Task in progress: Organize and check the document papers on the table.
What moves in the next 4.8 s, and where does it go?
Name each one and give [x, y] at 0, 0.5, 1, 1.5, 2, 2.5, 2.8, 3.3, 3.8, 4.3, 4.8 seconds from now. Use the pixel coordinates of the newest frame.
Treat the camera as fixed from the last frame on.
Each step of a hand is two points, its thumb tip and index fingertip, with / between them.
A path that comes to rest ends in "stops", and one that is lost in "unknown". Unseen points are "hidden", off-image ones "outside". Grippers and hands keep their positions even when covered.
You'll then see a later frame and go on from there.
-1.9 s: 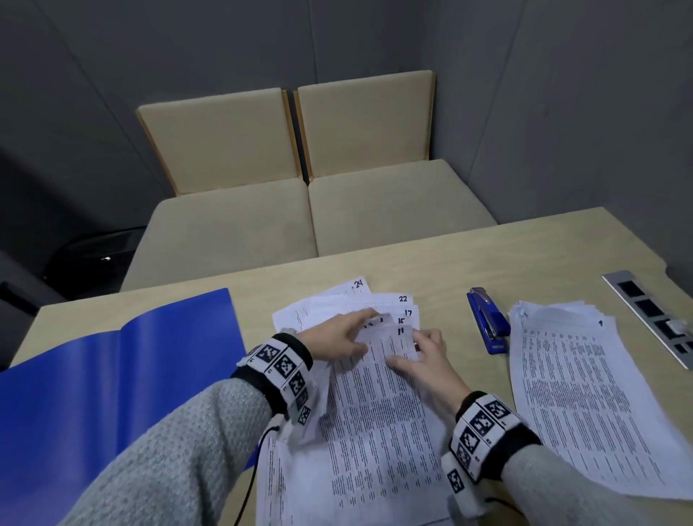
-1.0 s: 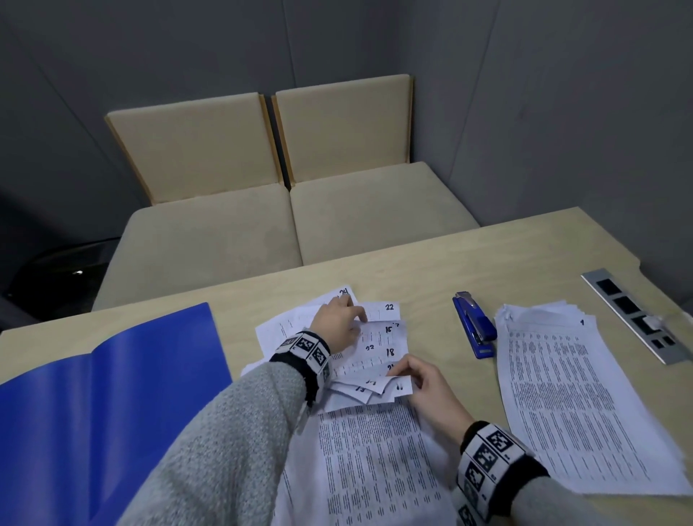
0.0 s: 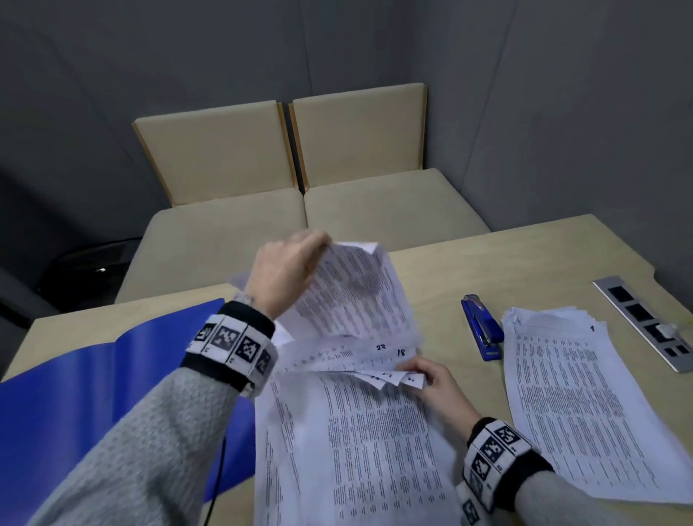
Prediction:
thin stack of printed papers: [379, 445] [372, 440] [377, 446] [380, 458] [378, 454] [380, 451] [374, 448] [367, 427] [376, 434] [373, 437] [382, 451]
printed sheet numbered 15: [341, 293] [304, 286] [366, 356] hidden hidden hidden hidden hidden hidden hidden hidden
printed sheet numbered 16: hidden hidden hidden [354, 354] [354, 359] [334, 337] [309, 238] [329, 333] hidden hidden hidden
printed sheet numbered 17: [386, 326] [386, 326] [386, 326] [386, 326] [386, 326] [386, 326] [386, 326] [386, 326] [377, 322] [365, 296] [313, 289]
left hand: [322, 249]/[325, 250] [257, 213]/[256, 225] [355, 340]/[349, 347] [350, 375]/[350, 365] [346, 355]/[350, 348] [332, 316]/[333, 311] [223, 192]/[236, 185] [337, 309]/[335, 314] [357, 319]/[361, 312] [316, 290]/[341, 272] [251, 220]/[252, 232]
right hand: [394, 386]/[392, 377] [421, 367]/[410, 360] [390, 381]/[391, 380] [398, 399]/[395, 390] [394, 397]/[397, 391] [394, 390]/[392, 381] [408, 388]/[399, 378] [398, 366]/[393, 358] [391, 375]/[398, 379] [398, 391]/[405, 384] [431, 375]/[428, 375]

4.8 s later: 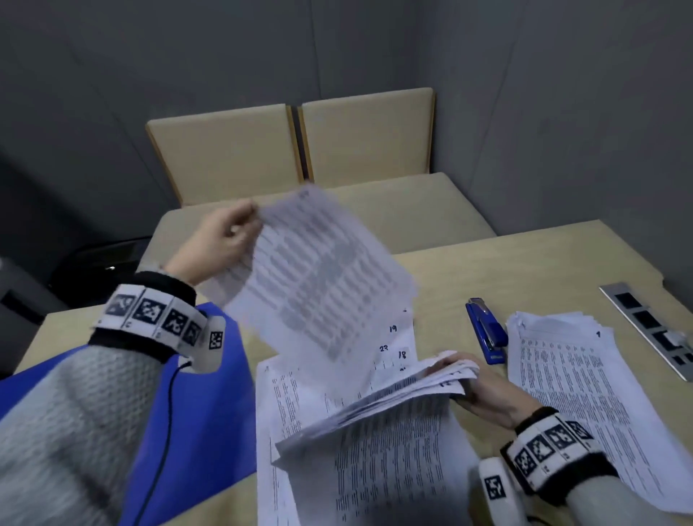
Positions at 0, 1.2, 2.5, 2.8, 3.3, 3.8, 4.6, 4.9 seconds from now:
thin stack of printed papers: [384, 450] [386, 443] [385, 430] [390, 430] [395, 438] [395, 453] [381, 448] [382, 449]
printed sheet numbered 17: [319, 284] [381, 350] hidden hidden hidden hidden hidden hidden
printed sheet numbered 19: [394, 331] [394, 331] [394, 331] [378, 324] [376, 316] [355, 276] [359, 358] [367, 367]
left hand: [260, 219]/[260, 231] [358, 340]/[351, 341] [349, 313]/[347, 320] [349, 314]/[352, 324] [357, 330]/[351, 337] [284, 253]/[288, 249] [342, 358]/[344, 367] [328, 348]/[326, 322]
right hand: [433, 376]/[431, 376] [410, 384]/[416, 382] [397, 381]/[406, 380] [405, 382]/[412, 384] [417, 391]/[425, 380] [423, 393]/[417, 396] [394, 388]/[396, 376] [392, 392]/[397, 388]

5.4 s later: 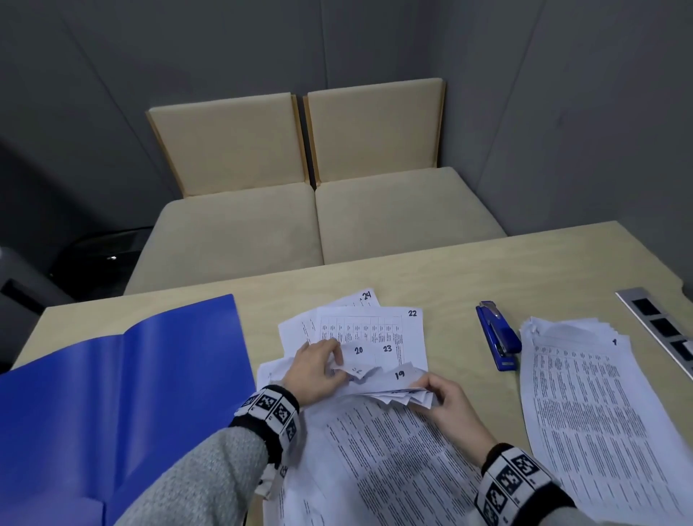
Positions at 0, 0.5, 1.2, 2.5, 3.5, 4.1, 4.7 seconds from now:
thick stack of printed papers: [603, 416] [603, 416] [603, 416] [603, 416] [603, 416] [585, 421] [599, 419]
thin stack of printed papers: [390, 461] [393, 460] [379, 386] [367, 282] [360, 260] [424, 320] [406, 311]
printed sheet numbered 20: [352, 356] [336, 368] [329, 280] hidden hidden hidden hidden
left hand: [349, 370]/[339, 365] [332, 360]/[335, 352] [308, 223]/[328, 211] [322, 279]/[302, 269] [317, 284]/[316, 279] [372, 327]/[380, 317] [356, 331]/[361, 318]
right hand: [404, 402]/[410, 399] [413, 401]/[417, 399] [440, 326]/[434, 296] [407, 271]/[419, 257] [409, 272]/[415, 260] [595, 441]/[683, 443] [638, 436]/[663, 430]

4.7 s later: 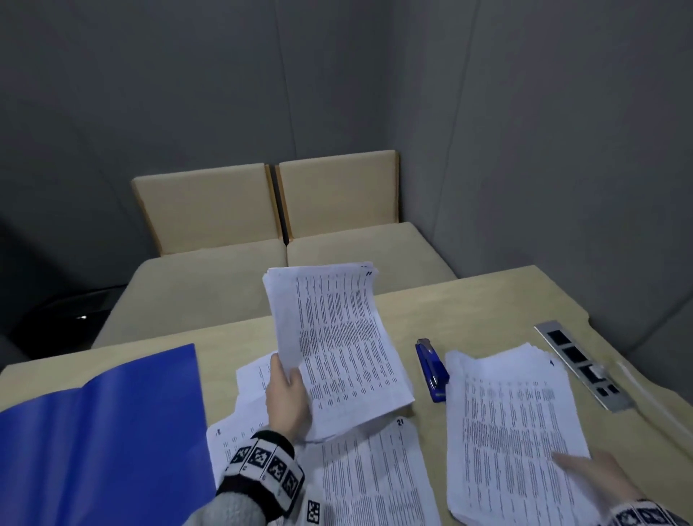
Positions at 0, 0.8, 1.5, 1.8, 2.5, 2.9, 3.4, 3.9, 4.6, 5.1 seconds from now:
thick stack of printed papers: [515, 439] [519, 439] [506, 420] stops
thin stack of printed papers: [338, 347] [450, 498] hidden hidden hidden hidden hidden hidden hidden hidden
printed sheet numbered 21: [368, 477] [368, 477] [343, 508] [292, 507] [320, 466] [324, 470] [324, 478] [294, 455] [315, 457] [324, 471]
printed sheet numbered 22: hidden [325, 367] [325, 367] [325, 367] [336, 369] [321, 354] [207, 314] [272, 377] [325, 392] [324, 379]
printed sheet numbered 23: [329, 398] [329, 398] [329, 398] [329, 398] [329, 398] [329, 398] [329, 398] [317, 395] [300, 392] [281, 377]
left hand: [294, 367]/[298, 355] [449, 424]/[455, 446] [308, 448]/[313, 450] [264, 405]/[261, 391] [292, 368]/[284, 359] [266, 333]/[271, 316] [134, 287]/[126, 273] [234, 400]/[232, 396] [243, 401]/[245, 399] [210, 387]/[229, 358]
right hand: [548, 452]/[575, 447] [552, 465]/[564, 463] [369, 439]/[383, 392] [353, 437]/[360, 434] [356, 439]/[358, 447] [359, 430]/[352, 425] [360, 428]/[360, 428] [326, 391]/[318, 381] [355, 417]/[359, 389] [361, 418]/[355, 403]

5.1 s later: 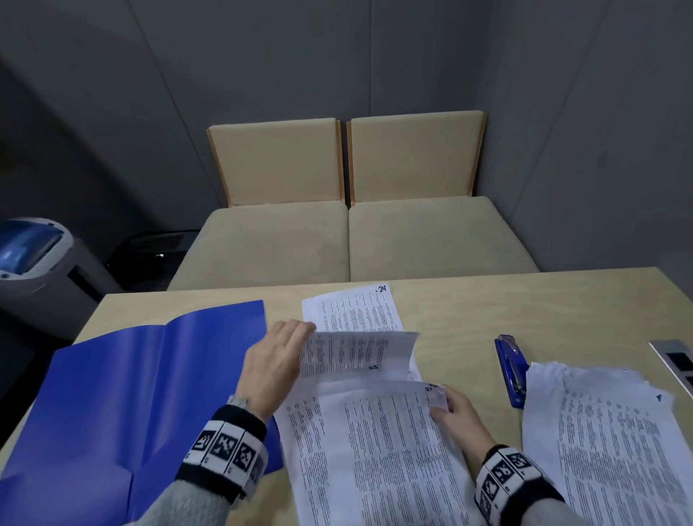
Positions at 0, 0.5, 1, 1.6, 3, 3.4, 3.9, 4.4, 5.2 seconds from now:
thick stack of printed papers: [612, 453] [612, 453] [612, 453] [612, 453] [612, 453] [612, 453] [612, 453] [593, 465] [619, 453]
printed sheet numbered 21: [395, 461] [421, 451] [389, 413] [390, 399] [364, 425] [369, 443] [377, 434] [377, 426] [399, 412]
printed sheet numbered 22: [392, 359] [394, 346] [395, 331] hidden hidden hidden hidden hidden hidden
printed sheet numbered 23: [357, 356] [332, 291] [367, 340] [391, 353] hidden hidden hidden hidden hidden
printed sheet numbered 24: [352, 310] [352, 310] [352, 310] [352, 296] hidden [352, 371] [397, 356] [418, 350] [440, 339]
open blue folder: [149, 410] [149, 410] [149, 410] [149, 410] [149, 410] [149, 410] [176, 413] [163, 395] [163, 395]
left hand: [285, 352]/[308, 328] [236, 265]/[248, 258] [337, 335]/[341, 343] [321, 345]/[300, 333] [306, 417]/[310, 417] [299, 440]/[267, 446] [328, 426]/[327, 416] [328, 404]/[318, 396] [348, 394]/[348, 389]
right hand: [430, 408]/[423, 390] [448, 377]/[450, 371] [419, 352]/[411, 347] [414, 368]/[419, 383] [405, 352]/[400, 353] [419, 408]/[440, 383] [468, 391]/[464, 376] [601, 486]/outside [677, 445]/[674, 425]

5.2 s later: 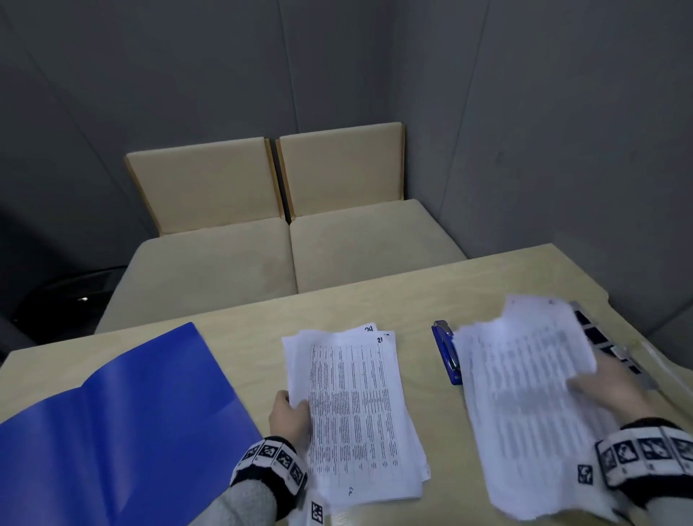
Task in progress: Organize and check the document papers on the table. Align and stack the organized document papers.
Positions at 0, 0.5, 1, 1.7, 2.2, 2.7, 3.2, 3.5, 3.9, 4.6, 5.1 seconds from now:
thick stack of printed papers: [536, 403] [372, 373] [346, 402] [329, 329] [341, 320] [330, 316] [322, 328] [319, 334] [318, 334] [325, 335] [328, 317]
printed sheet numbered 21: [352, 412] [373, 487] hidden hidden hidden hidden hidden hidden hidden hidden hidden
left hand: [301, 405]/[300, 400] [288, 392]/[297, 402] [304, 392]/[299, 368] [296, 327]/[276, 307] [314, 290]/[320, 286] [252, 311]/[238, 298] [259, 327]/[250, 316] [249, 308]/[230, 311] [236, 300]/[240, 309] [333, 306]/[312, 307] [320, 286]/[324, 261]
right hand: [575, 386]/[572, 370] [405, 357]/[403, 340] [378, 389]/[405, 362] [360, 303]/[361, 290] [361, 288]/[361, 270] [390, 295]/[389, 290] [370, 308]/[370, 298] [371, 307]/[377, 269] [380, 310]/[368, 290] [375, 300]/[373, 305] [385, 313]/[425, 281]

